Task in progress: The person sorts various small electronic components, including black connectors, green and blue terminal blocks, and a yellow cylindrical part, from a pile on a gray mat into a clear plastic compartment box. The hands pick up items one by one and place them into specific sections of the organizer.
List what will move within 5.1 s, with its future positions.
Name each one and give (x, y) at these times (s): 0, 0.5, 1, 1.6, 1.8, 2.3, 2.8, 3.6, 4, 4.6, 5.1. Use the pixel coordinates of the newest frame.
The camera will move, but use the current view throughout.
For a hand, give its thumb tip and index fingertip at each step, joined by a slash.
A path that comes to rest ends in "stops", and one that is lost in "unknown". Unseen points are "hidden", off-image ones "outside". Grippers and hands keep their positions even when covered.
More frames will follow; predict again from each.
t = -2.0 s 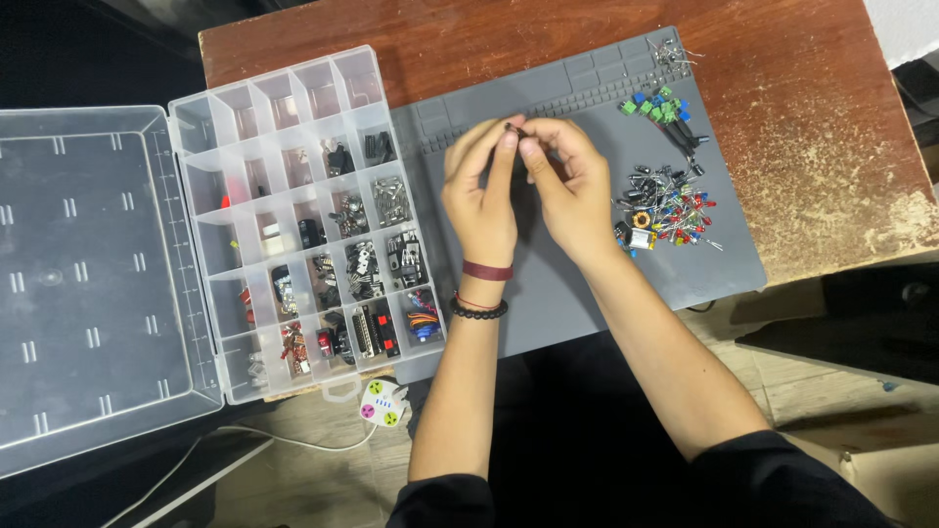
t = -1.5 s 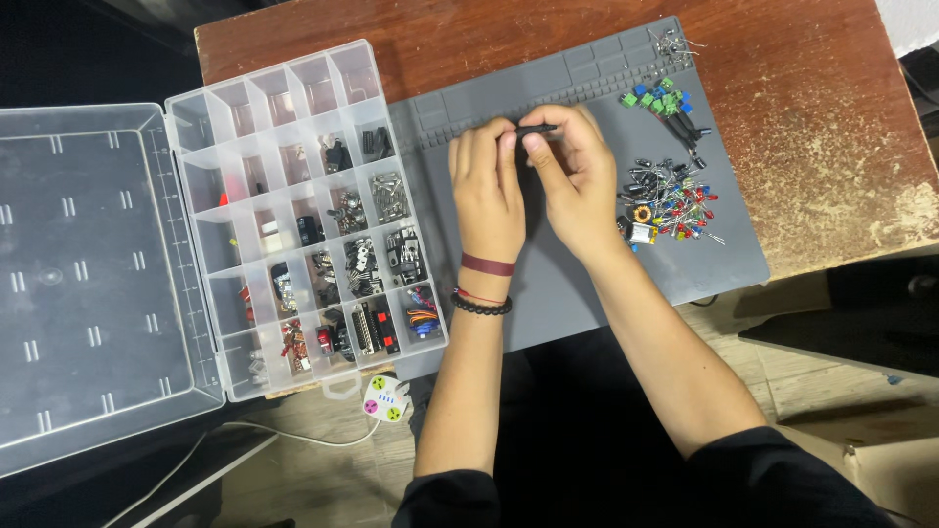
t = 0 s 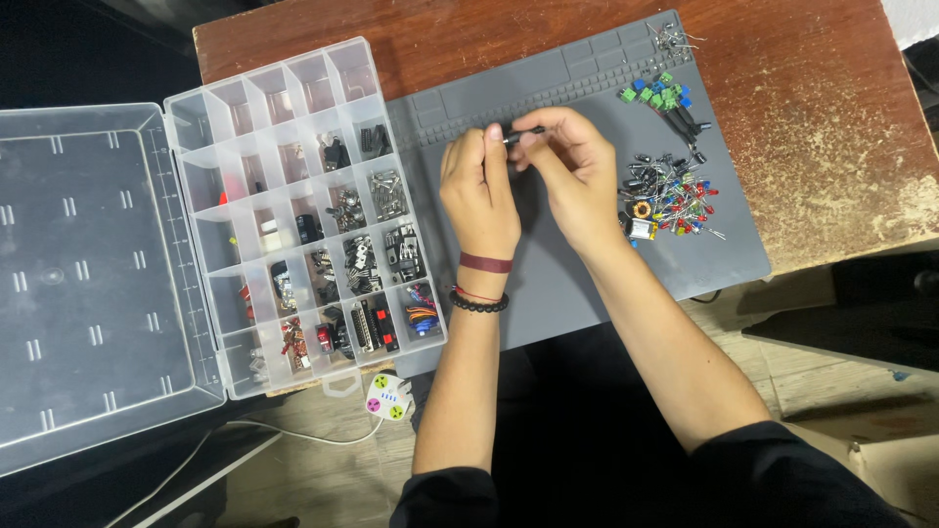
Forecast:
black barrel plug connector: (522, 135) (529, 137) (535, 127) (536, 122) (535, 122) (537, 122) (545, 119) (539, 119) (538, 119) (538, 125) (531, 127)
left hand: (492, 129)/(501, 164) (503, 125)/(517, 165) (511, 127)/(518, 112) (513, 128)/(514, 111) (510, 128)/(512, 115) (504, 126)/(510, 123) (502, 122)/(509, 131) (516, 125)/(518, 111) (513, 126)/(514, 113) (520, 128)/(524, 111) (521, 130)/(499, 106)
right hand: (525, 134)/(518, 124) (532, 136)/(525, 127) (537, 126)/(533, 116) (540, 123)/(535, 111) (536, 124)/(534, 112) (555, 122)/(546, 111) (558, 122)/(552, 110) (544, 122)/(538, 106) (538, 128)/(537, 110) (547, 116)/(537, 126) (549, 118)/(542, 104)

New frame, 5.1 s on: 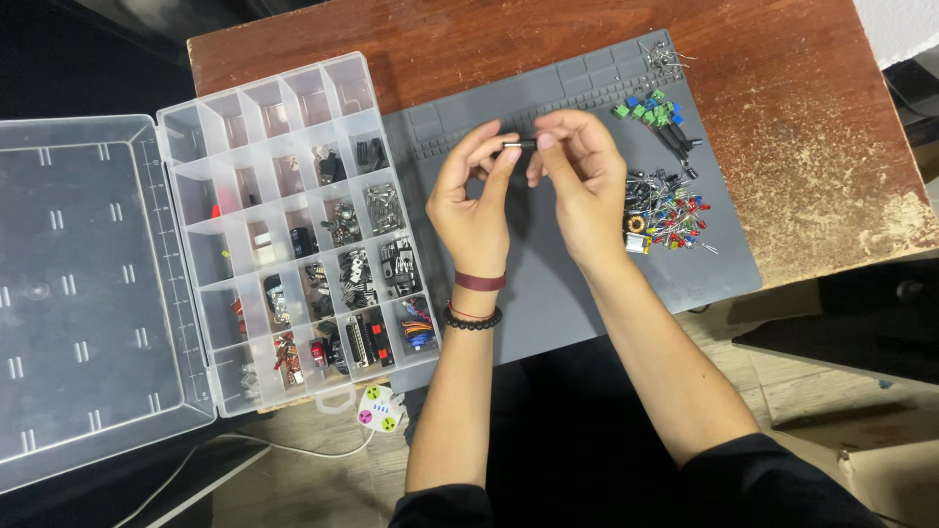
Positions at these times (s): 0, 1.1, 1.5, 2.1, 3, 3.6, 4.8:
black barrel plug connector: (528, 144) (529, 140) (532, 145) (517, 147) (518, 154) (541, 139) (511, 151)
left hand: (518, 146)/(497, 123) (511, 146)/(506, 134) (515, 146)/(501, 116) (510, 146)/(520, 131) (494, 146)/(492, 118) (526, 152)/(526, 139) (482, 147)/(498, 147)
right hand: (546, 135)/(538, 121) (542, 134)/(532, 129) (553, 129)/(531, 173) (543, 139)/(523, 168) (546, 138)/(519, 152) (560, 128)/(541, 131) (527, 145)/(508, 142)

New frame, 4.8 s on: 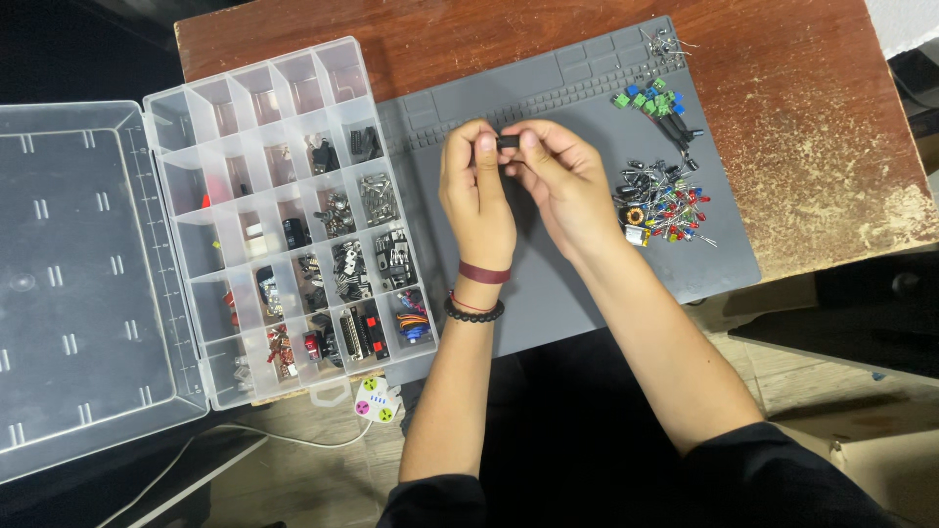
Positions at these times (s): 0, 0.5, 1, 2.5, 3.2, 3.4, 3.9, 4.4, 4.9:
black barrel plug connector: (508, 141) (522, 141) (527, 142) (290, 144) (296, 154) (296, 154) hidden hidden hidden
black barrel plug connector: (678, 125) (678, 125) (678, 125) (678, 125) (678, 125) (678, 125) (678, 125) (694, 141) (696, 136)
left hand: (478, 137)/(494, 137) (496, 132)/(518, 141) (497, 133)/(519, 160) (509, 144)/(509, 177) (514, 165)/(510, 182) (527, 148)/(523, 168) (522, 148)/(523, 170) (525, 146)/(523, 171) (525, 141)/(525, 166)
right hand: (524, 134)/(505, 131) (541, 122)/(515, 133) (551, 118)/(531, 148) (327, 198)/(290, 157) (445, 186)/(436, 161) (584, 147)/(586, 130) (667, 150)/(679, 128) (682, 139)/(686, 129) (669, 128)/(690, 125)

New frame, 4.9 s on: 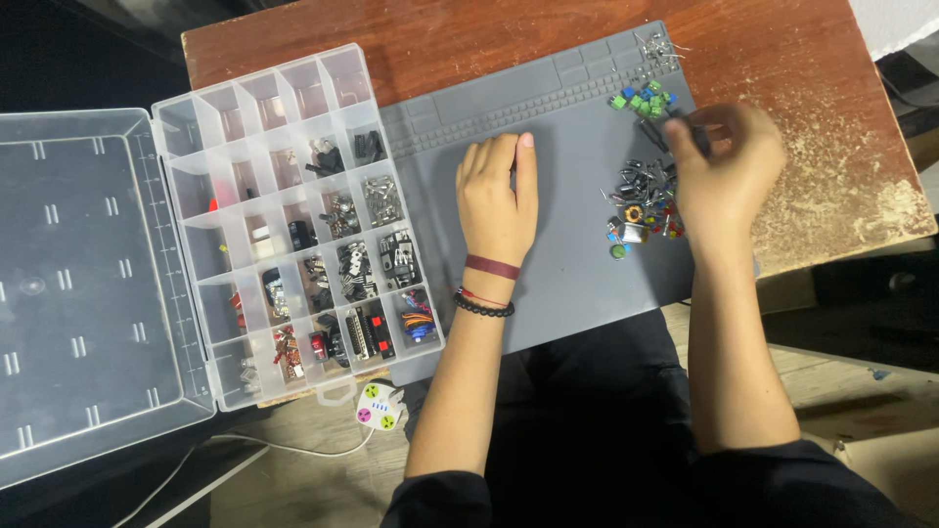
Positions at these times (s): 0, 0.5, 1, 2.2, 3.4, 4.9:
black barrel plug connector: (693, 132) (503, 130) (533, 144) (513, 137) (516, 135) (528, 135)
left hand: (526, 137)/(527, 162) (490, 135)/(502, 135) (515, 141)/(518, 159) (488, 131)/(497, 162) (486, 134)/(498, 157) (495, 136)/(507, 137)
right hand: (666, 124)/(686, 121) (517, 113)/(513, 151) (542, 113)/(529, 156) (519, 132)/(510, 117) (528, 124)/(516, 125) (526, 127)/(518, 131)

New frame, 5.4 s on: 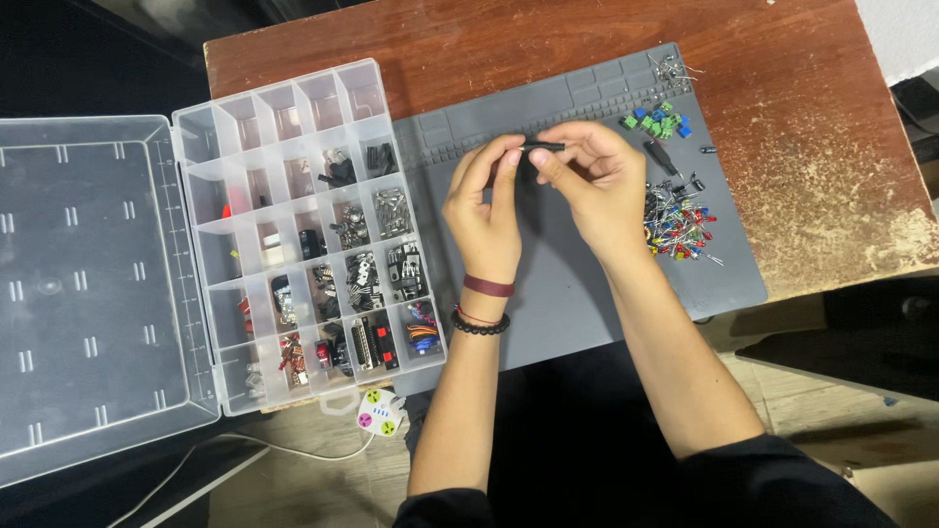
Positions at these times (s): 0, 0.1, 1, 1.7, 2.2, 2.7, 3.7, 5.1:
black barrel plug connector: (543, 147) (543, 149) (529, 148) (541, 151) (534, 146) (508, 152) (525, 159) (535, 159)
left hand: (510, 149)/(519, 137) (514, 150)/(522, 138) (502, 149)/(511, 138) (524, 152)/(524, 133) (517, 151)/(520, 139) (478, 150)/(487, 147) (491, 156)/(505, 184) (527, 166)/(532, 119)
right hand: (531, 153)/(541, 135) (535, 152)/(541, 142) (547, 146)/(537, 128) (562, 133)/(543, 179) (552, 143)/(538, 147) (541, 151)/(537, 147) (520, 163)/(516, 149) (535, 150)/(534, 112)

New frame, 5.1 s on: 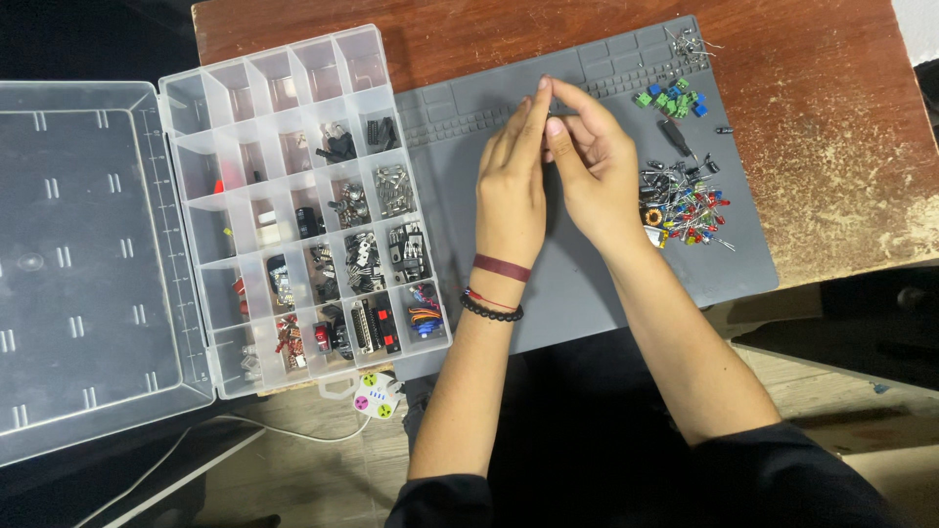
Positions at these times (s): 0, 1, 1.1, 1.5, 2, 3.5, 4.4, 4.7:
black barrel plug connector: (546, 135) (536, 137) (542, 139) (564, 92) (318, 124) (334, 125) stops
black barrel plug connector: (675, 136) (675, 136) (675, 136) (675, 136) (675, 136) (681, 133) (546, 128) (556, 132)
left hand: (538, 142)/(545, 91) (508, 128)/(518, 147) (513, 128)/(518, 160) (520, 129)/(518, 158) (553, 135)/(534, 166) (547, 143)/(552, 160) (530, 133)/(539, 126) (555, 135)/(557, 105)
right hand: (547, 124)/(547, 83) (527, 141)/(528, 124) (528, 142)/(530, 131) (568, 94)/(538, 88) (310, 135)/(308, 133) (684, 144)/(696, 139) (566, 122)/(546, 139) (559, 126)/(535, 149)

